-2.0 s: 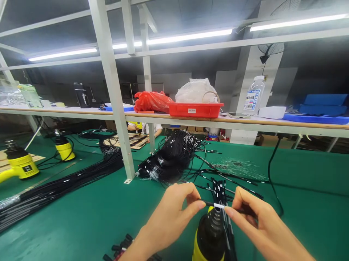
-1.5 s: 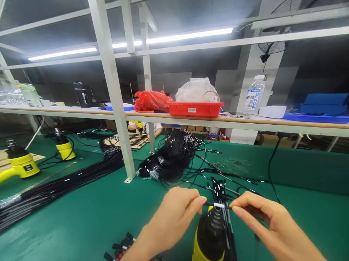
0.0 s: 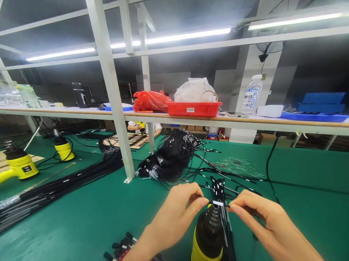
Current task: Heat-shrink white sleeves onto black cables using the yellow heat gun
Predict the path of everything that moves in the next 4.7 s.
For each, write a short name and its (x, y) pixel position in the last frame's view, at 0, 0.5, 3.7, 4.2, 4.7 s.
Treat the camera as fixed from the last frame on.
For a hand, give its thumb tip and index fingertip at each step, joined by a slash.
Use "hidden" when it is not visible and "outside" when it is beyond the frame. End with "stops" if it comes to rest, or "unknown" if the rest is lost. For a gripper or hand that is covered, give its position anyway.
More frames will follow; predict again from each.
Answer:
black cable with white sleeve: hidden hidden hidden (220, 231) (220, 211)
right hand: (230, 204)/(232, 221) (232, 204)/(233, 218) (271, 214)/(263, 201) unknown

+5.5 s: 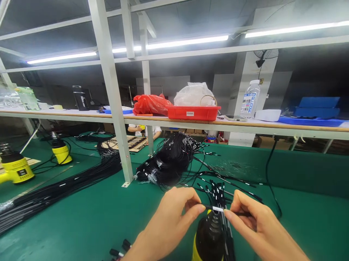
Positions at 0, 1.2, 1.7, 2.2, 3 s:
left hand: (202, 205)/(199, 214) (204, 202)/(201, 209) (203, 199)/(198, 214) (203, 202)/(201, 208) (204, 200)/(196, 223)
right hand: (225, 206)/(239, 222) (228, 209)/(227, 223) (229, 210)/(229, 224) (228, 211)/(230, 227) (229, 212)/(231, 233)

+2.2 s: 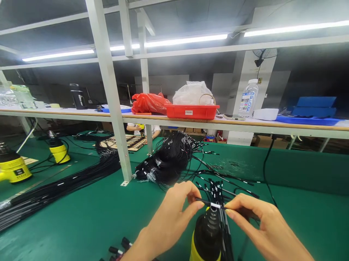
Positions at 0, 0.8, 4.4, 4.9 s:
black cable with white sleeve: hidden hidden (219, 243) (220, 256)
left hand: (201, 199)/(199, 205) (202, 198)/(194, 220) (202, 254)/(202, 245) outside

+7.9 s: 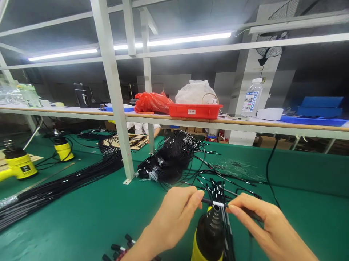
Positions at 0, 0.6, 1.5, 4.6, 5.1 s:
black cable with white sleeve: hidden hidden hidden (220, 246) (222, 234)
left hand: (202, 190)/(198, 215) (205, 200)/(202, 209) (204, 196)/(199, 214) (226, 241)/(204, 250) (200, 233)/(203, 233)

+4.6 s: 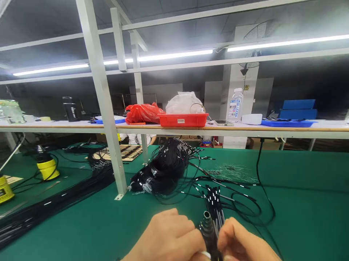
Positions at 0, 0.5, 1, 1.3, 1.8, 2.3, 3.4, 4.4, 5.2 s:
black cable with white sleeve: (207, 254) (210, 243) (209, 223) (209, 215) (207, 213) (208, 214) (208, 213) stops
left hand: (211, 248)/outside (189, 244)/(192, 244) (192, 216)/(187, 233) (192, 205)/(187, 228) (193, 209)/(191, 221) (192, 203)/(190, 221) (194, 209)/(196, 216) (192, 207)/(191, 217) (195, 210)/(195, 213)

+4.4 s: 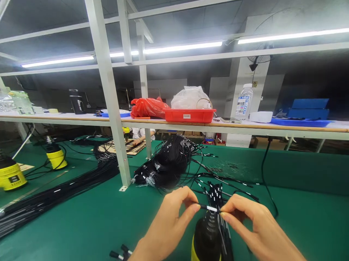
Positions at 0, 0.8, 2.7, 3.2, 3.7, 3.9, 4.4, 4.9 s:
black cable with white sleeve: hidden hidden hidden (206, 231) (213, 220) (212, 215) (213, 208) (213, 208)
right hand: (222, 210)/(227, 227) (222, 207)/(227, 224) (250, 206)/(245, 200) unknown

